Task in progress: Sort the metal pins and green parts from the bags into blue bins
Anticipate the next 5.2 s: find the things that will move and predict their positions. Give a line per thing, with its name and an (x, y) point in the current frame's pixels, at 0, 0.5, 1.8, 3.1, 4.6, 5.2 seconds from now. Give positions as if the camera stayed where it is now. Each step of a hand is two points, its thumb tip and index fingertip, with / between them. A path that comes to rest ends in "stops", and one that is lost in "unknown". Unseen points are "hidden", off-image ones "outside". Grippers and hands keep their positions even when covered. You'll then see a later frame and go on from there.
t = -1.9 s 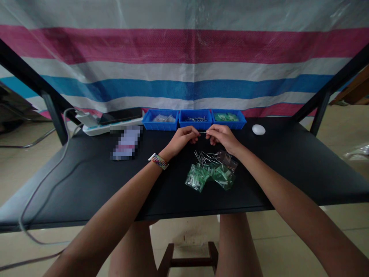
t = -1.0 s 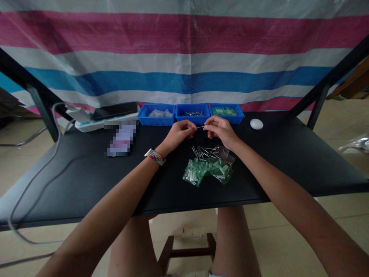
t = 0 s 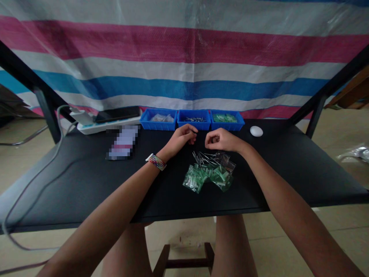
thin metal pin: hidden (208, 151) (205, 135) (203, 133) hidden hidden
thin metal pin: hidden hidden hidden hidden (201, 151) (201, 140)
left hand: (197, 136)/(197, 132) (197, 136)/(198, 133) (202, 136)/(198, 137) (201, 134)/(196, 138) (195, 131)/(196, 131) (198, 132)/(198, 141)
right hand: (206, 149)/(207, 149) (214, 153)/(214, 153) (208, 131)/(211, 132) (207, 136)/(209, 131) (202, 152)/(205, 151) (203, 144)/(204, 143)

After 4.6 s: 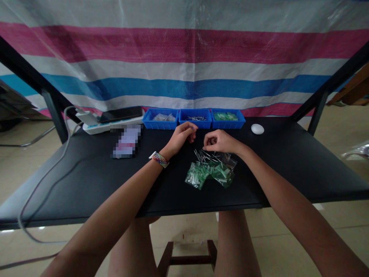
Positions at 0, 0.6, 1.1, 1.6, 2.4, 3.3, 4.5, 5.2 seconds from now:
thin metal pin: (202, 149) (202, 138) (201, 134) (203, 132) (203, 131) (204, 131) hidden hidden
left hand: (197, 130)/(197, 130) (199, 131)/(199, 139) (200, 135)/(199, 138) (200, 134)/(197, 134) (196, 128)/(198, 135) (201, 134)/(198, 133) (194, 128)/(195, 127) (199, 131)/(198, 139)
right hand: (203, 150)/(206, 149) (204, 142)/(205, 141) (203, 136)/(203, 134) (208, 130)/(210, 129) (206, 132)/(211, 130) (207, 131)/(210, 130) (199, 150)/(194, 152) (205, 137)/(208, 135)

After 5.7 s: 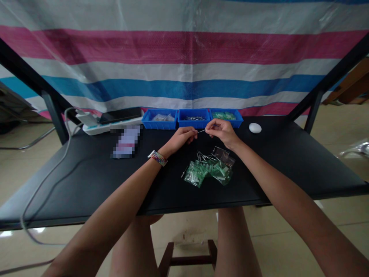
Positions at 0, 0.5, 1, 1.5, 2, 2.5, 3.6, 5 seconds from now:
thin metal pin: (183, 174) (183, 174) (183, 174) (183, 174) (183, 174) (183, 174) (183, 174) (197, 130)
right hand: (204, 132)/(208, 130) (205, 124)/(207, 133) (201, 132)/(204, 130) (203, 126)/(206, 132) (203, 129)/(205, 128) (203, 129)/(205, 128) unknown

